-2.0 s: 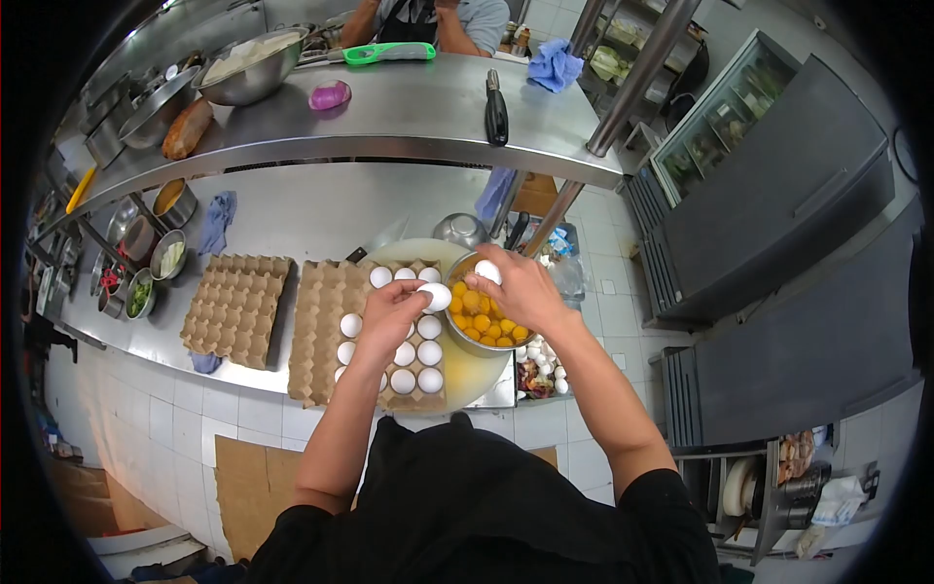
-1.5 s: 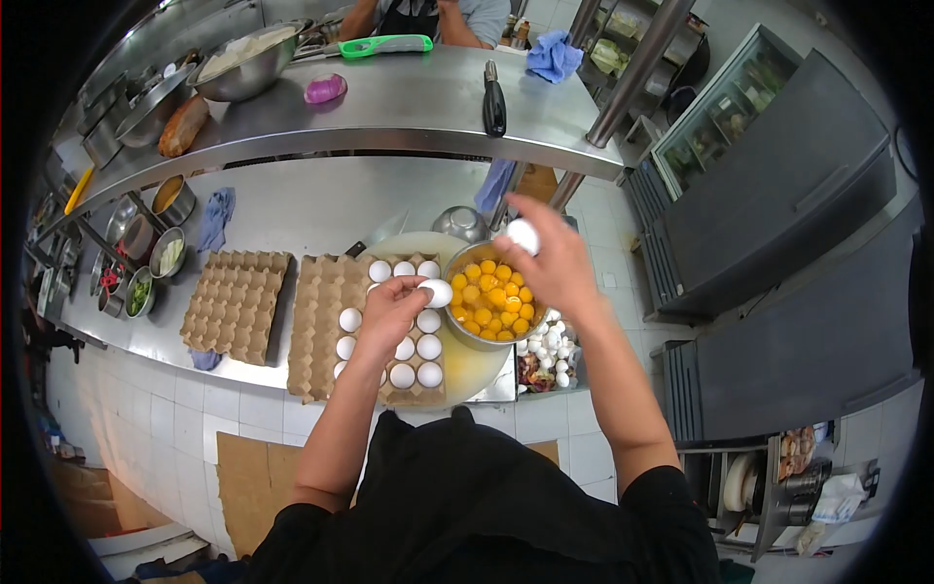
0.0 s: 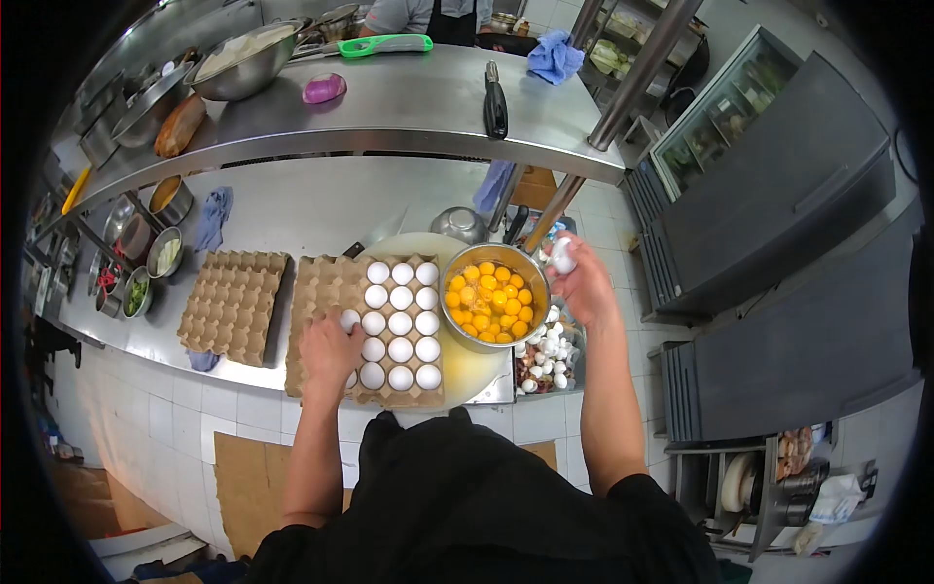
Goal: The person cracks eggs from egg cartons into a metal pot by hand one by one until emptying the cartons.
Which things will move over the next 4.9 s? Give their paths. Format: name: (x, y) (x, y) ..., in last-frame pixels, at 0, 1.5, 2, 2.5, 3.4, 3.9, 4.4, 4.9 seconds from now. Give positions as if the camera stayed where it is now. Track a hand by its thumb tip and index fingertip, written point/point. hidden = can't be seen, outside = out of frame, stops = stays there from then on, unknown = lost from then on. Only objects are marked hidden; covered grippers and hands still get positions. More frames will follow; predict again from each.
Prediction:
white egg: (349, 320) (535, 273) (573, 239) (488, 272) hidden hidden hidden hidden
white egg: (344, 350) (344, 350) (345, 350) (348, 338) (495, 319) (581, 237) (501, 273) (489, 273)
white egg: (349, 378) (349, 378) (349, 378) (349, 378) (349, 378) (343, 375) (342, 360) (387, 360)
left hand: (355, 325)/(339, 318) (460, 337)/(451, 315) (352, 353)/(337, 341) (353, 339)/(338, 330) (466, 356)/(454, 314) (350, 380)/(333, 362) (349, 364)/(332, 350) (392, 365)/(378, 345)
right hand: (567, 241)/(561, 228) (529, 280)/(529, 251) (583, 224)/(571, 214) (476, 281)/(494, 265) (485, 335)/(478, 295) (587, 225)/(580, 215) (482, 275)/(490, 261) (473, 278)/(491, 265)

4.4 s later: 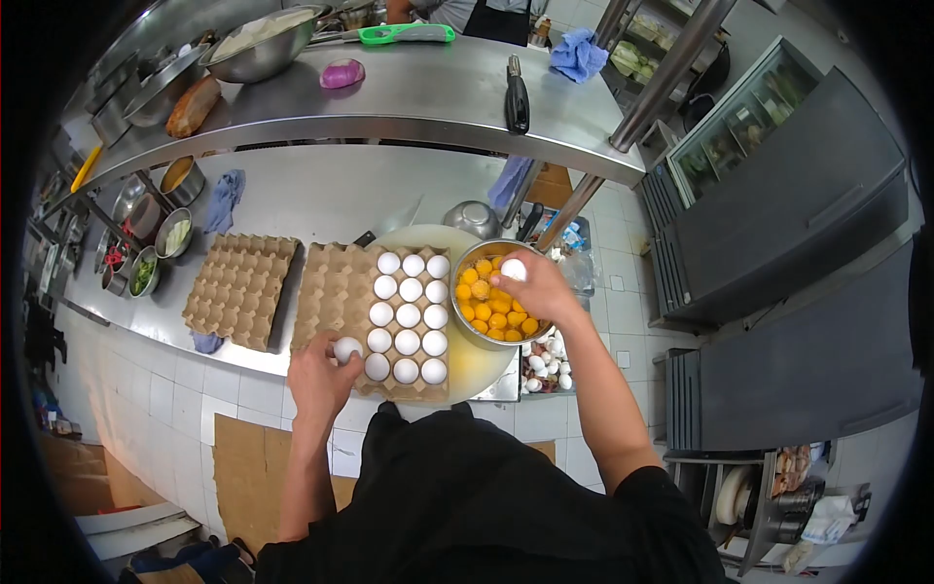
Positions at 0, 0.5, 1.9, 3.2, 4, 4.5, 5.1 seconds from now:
white egg: (347, 350) (394, 353) (516, 341) (508, 269) (615, 262) hidden hidden
white egg: (388, 263) (388, 263) (388, 263) (433, 273) (461, 288) (568, 247) (569, 259)
left hand: (354, 354)/(338, 339) (398, 358)/(385, 336) (501, 342)/(493, 301) (433, 274)/(427, 259) (455, 284)/(453, 268) (471, 283)/(457, 253) (391, 288)/(376, 276)
right hand: (494, 271)/(503, 257) (485, 274)/(503, 261) (516, 349)/(521, 308) (488, 270)/(503, 256) (599, 253)/(628, 240) (553, 255)/(559, 226) (581, 241)/(563, 234)

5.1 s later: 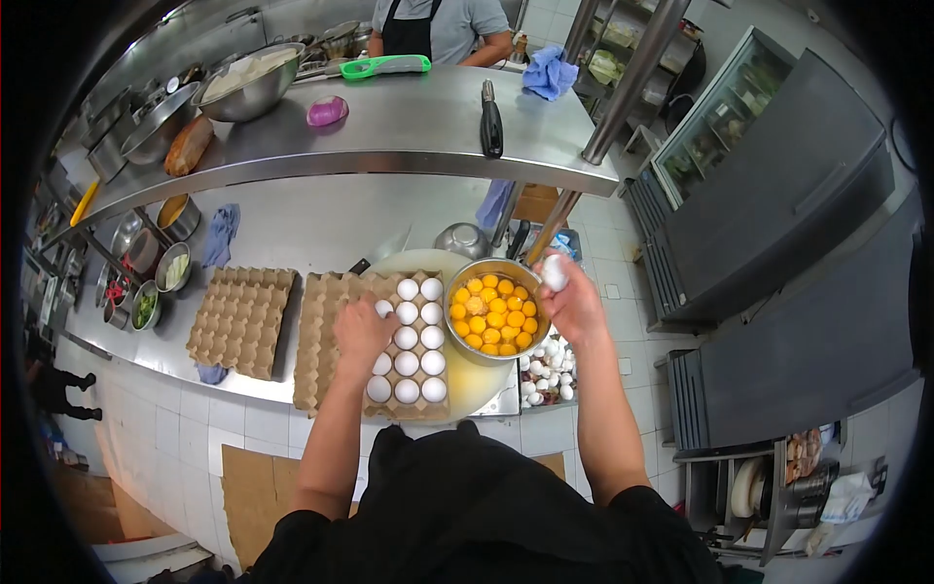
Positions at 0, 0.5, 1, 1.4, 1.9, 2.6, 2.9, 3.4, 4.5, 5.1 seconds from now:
white egg: (555, 272) (485, 286) hidden hidden hidden hidden hidden hidden hidden hidden
white egg: (382, 308) (396, 300) (466, 317) (577, 250) (554, 274) (489, 286) (484, 279) hidden hidden hidden
white egg: (378, 337) (378, 337) (378, 337) (379, 336) (381, 336) (402, 323) (409, 321) (442, 329) (554, 277) (565, 267)
left hand: (388, 312)/(372, 302) (398, 300)/(384, 292) (459, 314)/(457, 304) (446, 317)/(418, 295) (388, 341)/(370, 329) (406, 327)/(391, 314) (412, 323)/(398, 311) (439, 327)/(437, 318) (389, 364)/(373, 353) (387, 361)/(372, 352)
right hand: (564, 254)/(548, 248) (476, 294)/(483, 267) (558, 307)/(581, 273) (566, 245)/(573, 226) (552, 258)/(549, 250) (474, 291)/(490, 274) (470, 286)/(489, 271) (574, 296)/(594, 270) (539, 277)/(538, 260) (538, 274)/(550, 246)

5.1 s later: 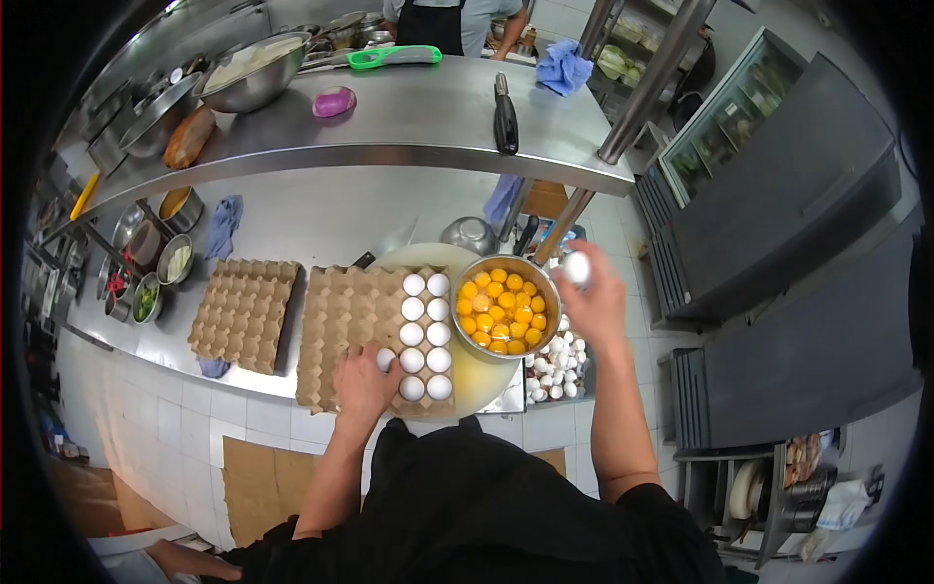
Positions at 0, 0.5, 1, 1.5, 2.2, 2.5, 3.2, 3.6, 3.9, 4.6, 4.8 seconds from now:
white egg: (384, 359) (380, 347) (411, 352) (500, 342) (565, 274) (515, 291) (512, 265) hidden hidden hidden hidden
white egg: (385, 387) (385, 387) (385, 387) (385, 387) (385, 388) (380, 383) (406, 363) (439, 365) (482, 366) (582, 256) (553, 278)
left hand: (392, 359)/(377, 349) (385, 347)/(370, 336) (414, 349)/(402, 336) (477, 362)/(462, 322) (381, 398)/(381, 373) (383, 395)/(374, 370) (410, 372)/(398, 346) (443, 369)/(428, 338) (485, 373)/(468, 334) (424, 287)/(403, 273) (421, 285)/(405, 273)
right hand: (548, 274)/(562, 245) (497, 309)/(497, 300) (575, 282)/(581, 278) (486, 352)/(480, 311) (557, 260)/(554, 244) (498, 294)/(509, 277) (494, 272)/(513, 238) (569, 306)/(591, 291) (522, 360)/(525, 316) (591, 241)/(583, 228) (535, 280)/(536, 264)

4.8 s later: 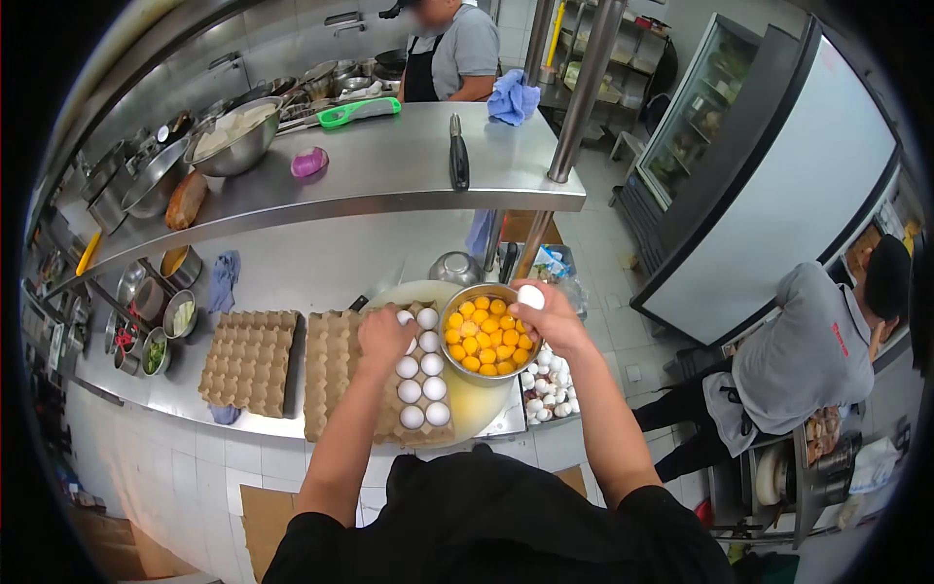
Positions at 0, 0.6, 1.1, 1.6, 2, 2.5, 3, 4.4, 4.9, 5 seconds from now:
white egg: (530, 298) (477, 305) hidden hidden hidden hidden hidden hidden hidden hidden
white egg: (404, 318) (419, 314) (458, 324) (552, 271) (561, 265) (494, 308) (592, 290) hidden hidden hidden
white egg: (409, 345) (409, 345) (408, 343) (407, 342) (407, 342) (401, 336) (429, 327) (507, 298) (567, 275) (587, 287)
white egg: (407, 366) (407, 366) (407, 366) (407, 366) (407, 366) (407, 366) (407, 366) (406, 361) (428, 339) (440, 342)
left hand: (410, 320)/(395, 311) (413, 311)/(407, 303) (453, 320)/(453, 309) (462, 328)/(449, 312) (411, 347)/(392, 332) (410, 341)/(395, 328) (423, 325)/(421, 315) (413, 365)/(397, 357) (425, 337)/(420, 328) (437, 339)/(432, 329)
right hand: (511, 301)/(511, 286) (467, 312)/(484, 293) (559, 318)/(584, 290) (533, 280)/(539, 253) (566, 251)/(554, 246) (477, 311)/(489, 298) (576, 282)/(590, 271) (490, 297)/(497, 291) (534, 274)/(554, 248) (569, 279)/(588, 265)

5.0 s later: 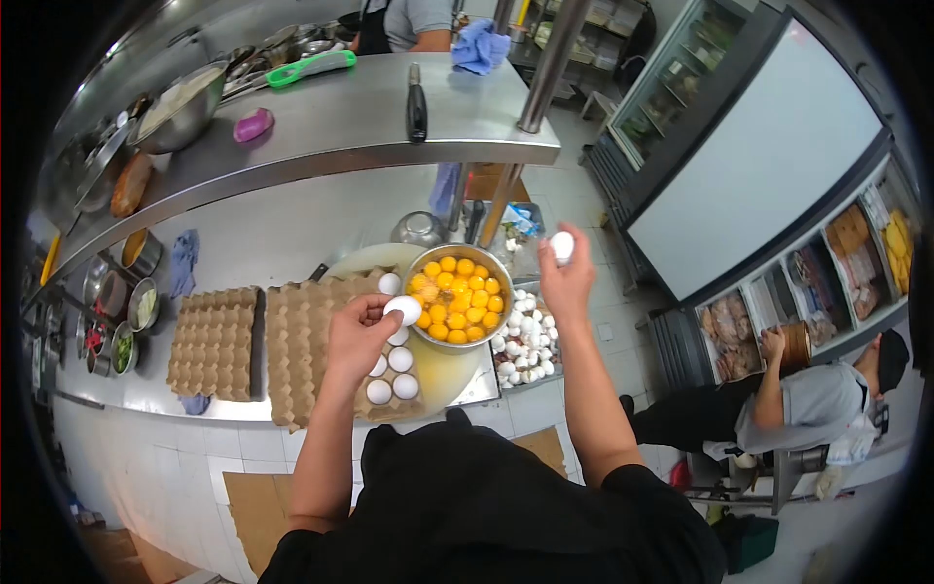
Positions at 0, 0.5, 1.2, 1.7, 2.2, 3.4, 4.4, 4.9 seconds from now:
white egg: (403, 311) (457, 341) (516, 240) (466, 255) hidden hidden hidden hidden
white egg: (376, 365) (376, 363) (375, 361) (374, 351) (430, 348) (472, 267) hidden hidden
white egg: (378, 391) (378, 391) (378, 391) (378, 391) hidden (374, 387) (448, 345) (517, 222)
left hand: (398, 309)/(393, 298) (447, 330)/(444, 320) (380, 369)/(363, 358) (380, 357)/(365, 346) (425, 350)/(422, 334) (375, 397)/(368, 375) (452, 345)/(433, 308) (394, 281)/(377, 267)
right hand: (541, 238)/(561, 224) (449, 346)/(429, 312) (510, 229)/(505, 219) (452, 262)/(461, 226) (511, 303)/(527, 256) (448, 273)/(458, 254) (451, 368)/(431, 323) (509, 213)/(512, 202)

